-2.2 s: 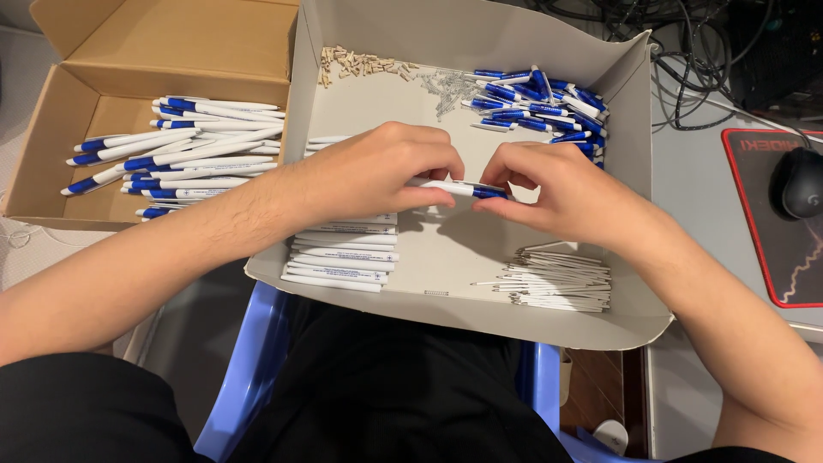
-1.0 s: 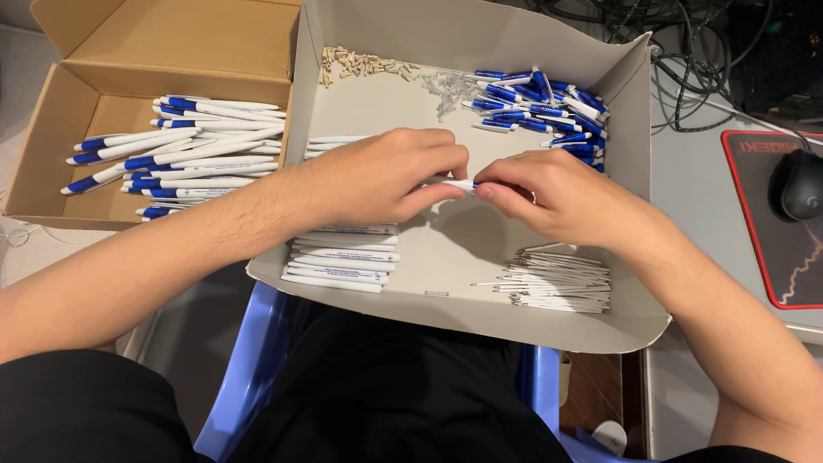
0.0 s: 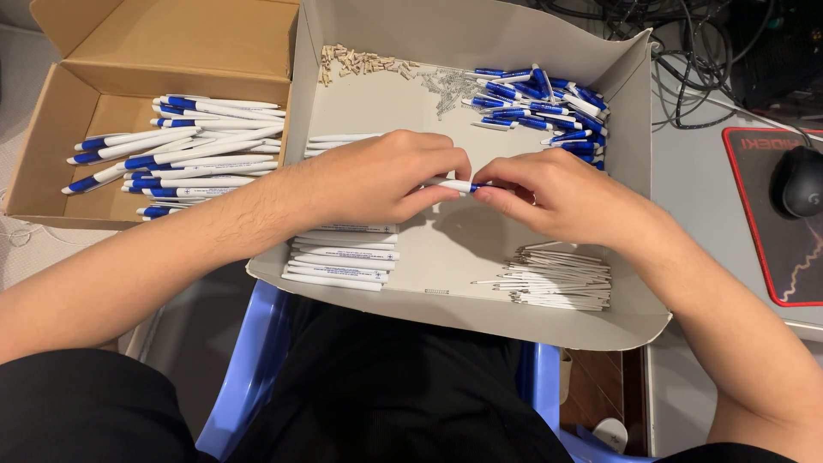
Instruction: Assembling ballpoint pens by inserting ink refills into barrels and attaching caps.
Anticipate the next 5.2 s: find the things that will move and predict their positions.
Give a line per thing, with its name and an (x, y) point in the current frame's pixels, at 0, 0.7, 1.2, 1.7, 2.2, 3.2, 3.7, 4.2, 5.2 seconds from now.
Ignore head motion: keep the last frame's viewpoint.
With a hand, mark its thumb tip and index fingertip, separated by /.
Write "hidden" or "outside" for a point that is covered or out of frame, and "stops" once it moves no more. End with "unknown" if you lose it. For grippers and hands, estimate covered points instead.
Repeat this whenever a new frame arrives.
white pen with blue cap: (455, 185) (457, 185) (464, 185) (452, 183) (465, 186) (454, 184) (464, 183) (455, 184) (454, 205)
left hand: (454, 191)/(455, 185) (457, 188)/(462, 181) (456, 176)/(459, 185) (450, 196)/(460, 179) (453, 184)/(452, 188) (452, 193)/(454, 183) (454, 175)/(461, 181) (451, 188)/(453, 187) (452, 221)/(453, 202)
right hand: (486, 193)/(482, 198) (483, 180)/(497, 210) (491, 205)/(488, 182) (487, 184)/(497, 200) (486, 194)/(490, 195) (491, 178)/(504, 207) (489, 188)/(497, 201) (488, 182)/(503, 210) (488, 218)/(489, 211)

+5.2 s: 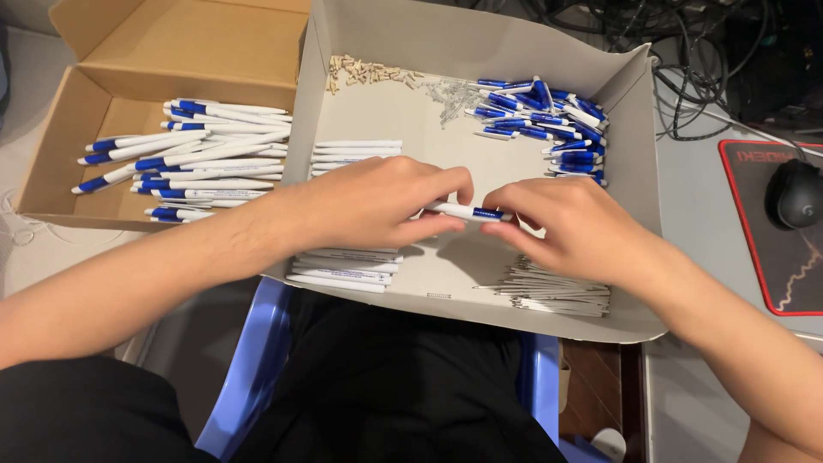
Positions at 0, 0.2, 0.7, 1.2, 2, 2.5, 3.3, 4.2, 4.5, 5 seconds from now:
white pen with blue cap: (458, 211) (457, 211) (466, 208) (465, 213) (469, 202) (341, 10) (175, 138) hidden hidden hidden
left hand: (456, 227)/(457, 208) (454, 223)/(472, 200) (456, 214)/(470, 203) (458, 219)/(456, 220) (452, 205)/(462, 210) (338, 35)/(336, 19) (175, 146)/(184, 132) (278, 116)/(284, 119) (388, 100)/(388, 106) (430, 110)/(441, 125)
right hand: (491, 224)/(492, 218) (495, 209)/(507, 238) (502, 225)/(493, 201) (498, 214)/(500, 230) (512, 196)/(526, 229) (511, 198)/(527, 223) (513, 233)/(522, 248) (562, 239)/(549, 254) (563, 244)/(553, 258) (539, 236)/(543, 239)

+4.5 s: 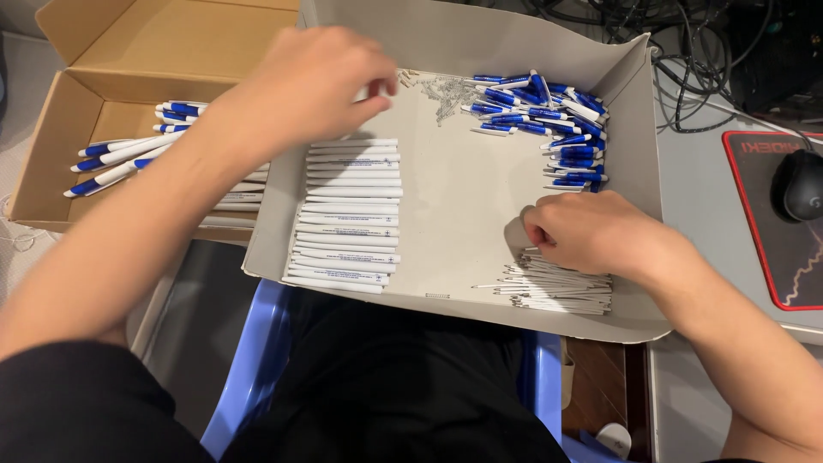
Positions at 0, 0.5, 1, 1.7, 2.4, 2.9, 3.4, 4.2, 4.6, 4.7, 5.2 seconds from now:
thin white ink refill: hidden (537, 232) (525, 228) (523, 226) (519, 192) (524, 201) (545, 219) (515, 195) (514, 198) (514, 198) (505, 198)
small metal spring: hidden hidden hidden (469, 104) (463, 157) (474, 182) (479, 183) (469, 171) (470, 179) (470, 182) (486, 194)
left hand: (379, 95)/(380, 101) (425, 104)/(436, 119) (439, 109)/(438, 113) (462, 98)/(451, 101) (454, 149)/(459, 154) (467, 181)/(469, 180) (450, 180)/(466, 188) (454, 170)/(461, 175) (458, 177)/(465, 184) (461, 180)/(465, 186) (471, 195)/(471, 191)
right hand: (562, 238)/(553, 253) (537, 230)/(542, 233) (523, 231)/(524, 229) (519, 227)/(520, 227) (510, 194)/(510, 187) (495, 198)/(483, 196) (505, 194)/(505, 190) (499, 193)/(504, 208) (500, 199)/(485, 196) (501, 200)/(485, 197) (491, 201)/(479, 199)

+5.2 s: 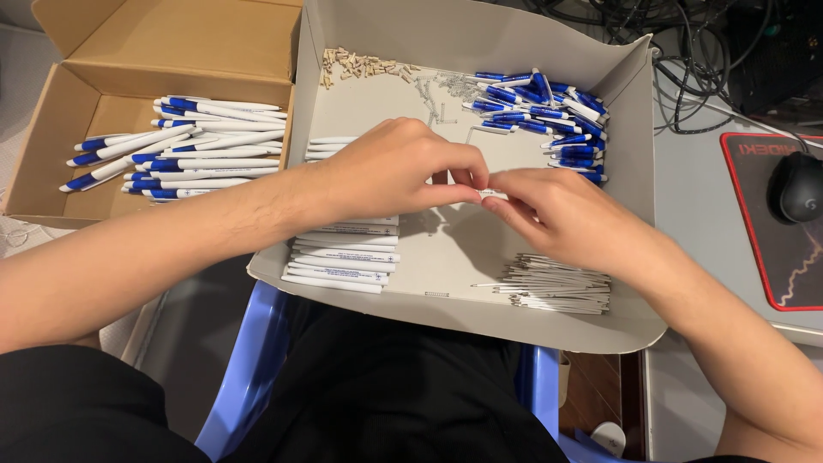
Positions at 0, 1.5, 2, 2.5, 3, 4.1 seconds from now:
thin white ink refill: (508, 198) (532, 194) (534, 188) (503, 200) (479, 199) hidden
white pen barrel: hidden (363, 140) (383, 122) (419, 199) (417, 211) (372, 121)
left hand: (475, 195)/(475, 191) (356, 119)/(365, 138) (363, 119)/(372, 120) (414, 204)/(421, 196) (417, 220)/(427, 206) (373, 123)/(372, 107)
right hand: (494, 201)/(482, 199) (509, 198)/(517, 204) (514, 193)/(512, 192) (498, 204)/(490, 200) (502, 208)/(468, 193) (595, 223)/(576, 216)

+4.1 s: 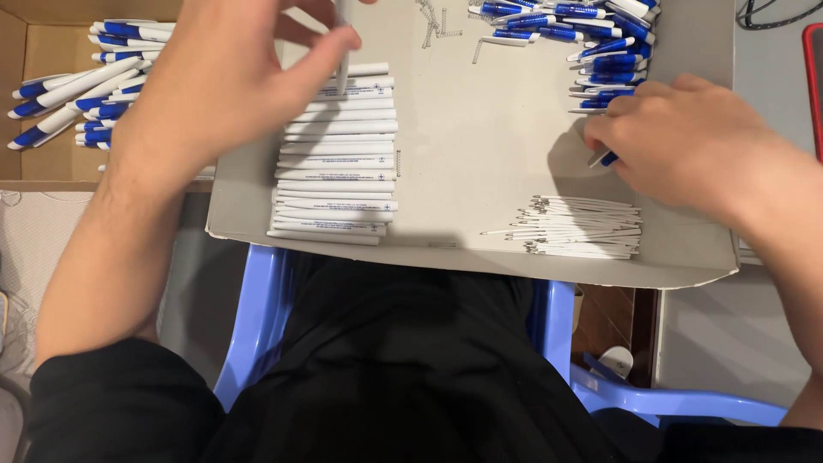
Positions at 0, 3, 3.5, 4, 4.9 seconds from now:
white pen barrel: (343, 39) (496, 38) (497, 39) (494, 37) hidden
blue pen cap with white clip: (607, 157) (501, 87) (503, 87) (502, 72) (497, 92)
right hand: (629, 156)/(606, 149) (508, 101)/(485, 96) (507, 98)/(485, 96) (496, 95)/(507, 119) (494, 109)/(489, 130)

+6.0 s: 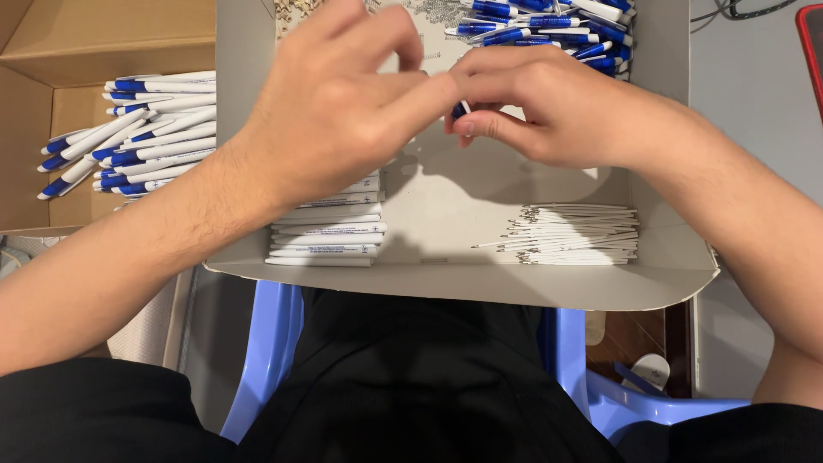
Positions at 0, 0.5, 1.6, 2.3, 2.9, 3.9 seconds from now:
white pen barrel: hidden (443, 73) (383, 102) (385, 126) (396, 133) (397, 140)
blue pen cap with white clip: (460, 109) (461, 91) (454, 86) (451, 113) (449, 126) (458, 133)
left hand: (416, 49)/(440, 94) (445, 85)/(409, 27) (389, 109)/(402, 106) (399, 131)/(410, 127) (403, 145)/(411, 136) (417, 164)/(408, 150)
right hand: (460, 125)/(454, 139) (461, 110)/(459, 131) (460, 107)/(454, 78) (455, 120)/(447, 107) (456, 143)/(444, 114) (453, 152)/(448, 147)

